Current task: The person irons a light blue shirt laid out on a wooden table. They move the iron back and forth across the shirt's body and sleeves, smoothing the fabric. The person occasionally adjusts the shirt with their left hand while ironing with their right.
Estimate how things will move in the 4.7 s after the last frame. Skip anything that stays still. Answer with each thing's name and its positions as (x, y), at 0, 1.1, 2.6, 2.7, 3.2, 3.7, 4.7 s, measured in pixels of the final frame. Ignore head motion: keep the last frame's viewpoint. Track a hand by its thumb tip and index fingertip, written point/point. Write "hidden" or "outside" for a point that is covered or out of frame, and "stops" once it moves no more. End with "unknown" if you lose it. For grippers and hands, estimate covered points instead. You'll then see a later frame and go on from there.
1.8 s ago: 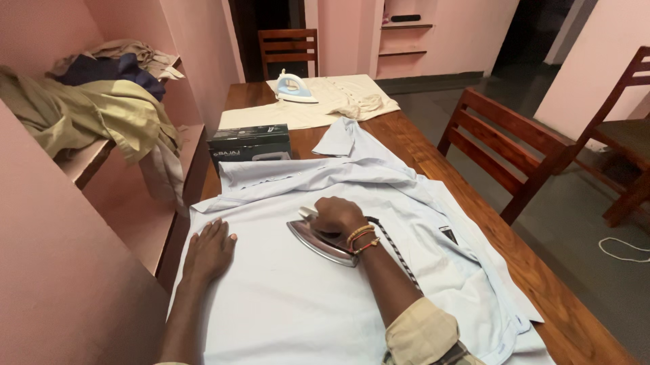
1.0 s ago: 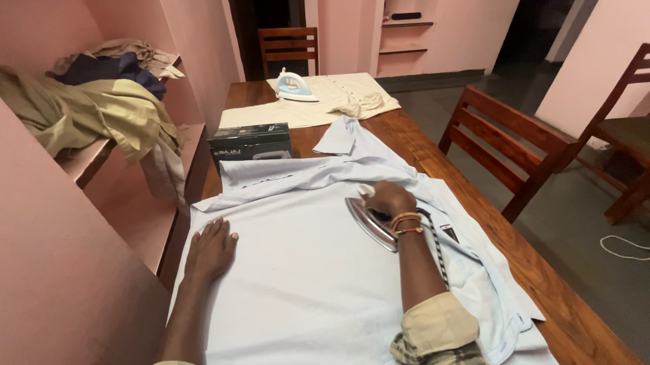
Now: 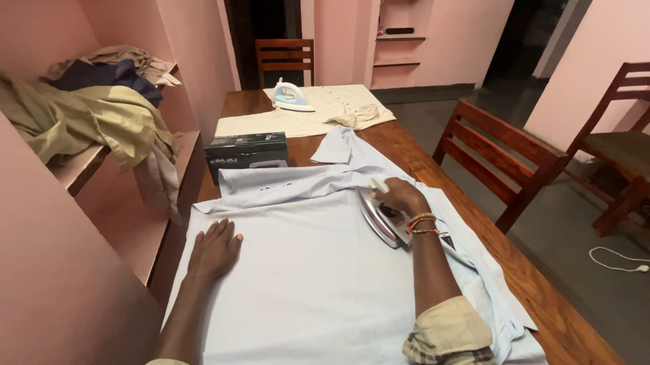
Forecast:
steel dry iron with cream handle: (384, 215) (250, 324) (276, 279) (281, 276) (298, 257) (312, 242) (355, 222)
left hand: (239, 237)/(229, 221) (240, 238)/(228, 241) (230, 237)/(227, 232) stops
right hand: (373, 197)/(383, 197) (229, 323)/(244, 308) (257, 256)/(267, 251) (262, 257)/(275, 252) (284, 238)/(294, 234) (304, 220)/(310, 218) (346, 200)/(352, 200)

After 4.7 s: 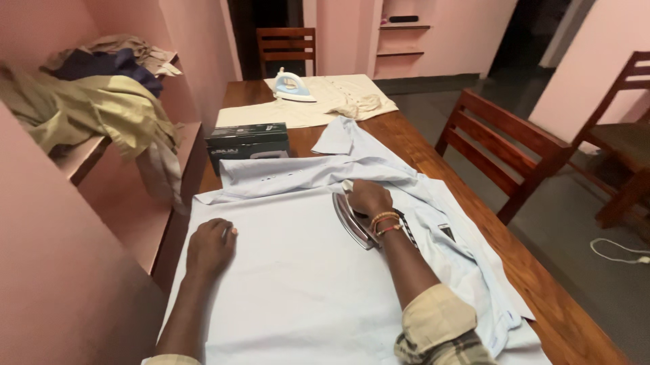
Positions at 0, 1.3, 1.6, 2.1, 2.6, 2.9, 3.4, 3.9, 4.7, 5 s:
steel dry iron with cream handle: (356, 216) (248, 255) (259, 240) (281, 225) (265, 230) (236, 237) (246, 239) (283, 228) (247, 250) (245, 254)
left hand: (233, 230)/(230, 226) (217, 217)/(222, 217) (228, 207)/(231, 209) (286, 225)/(274, 208) (246, 228)/(250, 206) (216, 234)/(221, 214) (224, 233)/(229, 217) (275, 217)/(269, 207) (233, 241)/(227, 227) (235, 246)/(226, 231)
right hand: (348, 194)/(354, 194) (259, 208)/(256, 222) (267, 202)/(263, 207) (301, 178)/(280, 190) (350, 215)/(356, 213) (351, 217)/(358, 207) (366, 217)/(369, 209) (376, 230)/(380, 216) outside outside

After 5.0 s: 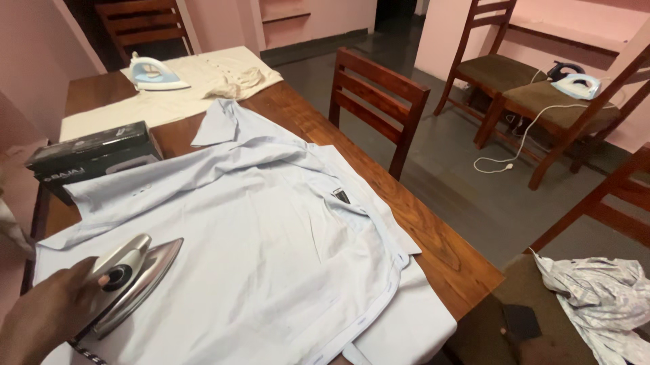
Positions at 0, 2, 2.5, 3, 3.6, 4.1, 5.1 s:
steel dry iron with cream handle: (124, 283) hidden (159, 269) (145, 269) (188, 254) (258, 213) (275, 207)
right hand: (506, 329)/(541, 339) (216, 231)/(219, 228) (206, 217)/(213, 223) (113, 269)/(152, 229) (171, 241)/(170, 222) (249, 197)/(245, 183) (268, 195)/(270, 181)

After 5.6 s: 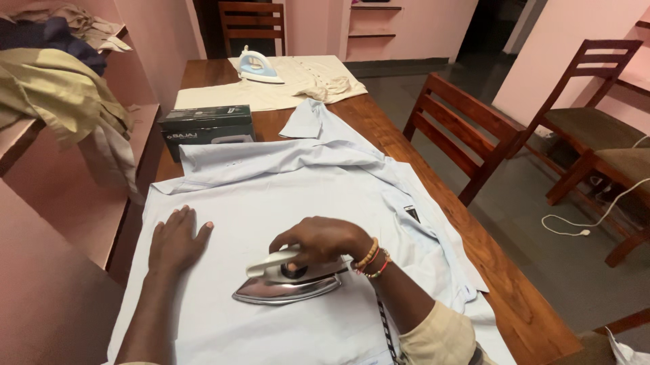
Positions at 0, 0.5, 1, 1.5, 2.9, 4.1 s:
steel dry iron with cream handle: (289, 279) (290, 264) (327, 246) (373, 235) (234, 299) (299, 262)
right hand: (290, 271)/(275, 251) (295, 254)/(280, 238) (334, 237)/(323, 227) (376, 218)/(371, 210) (243, 286)/(227, 273) (285, 235)/(311, 241)

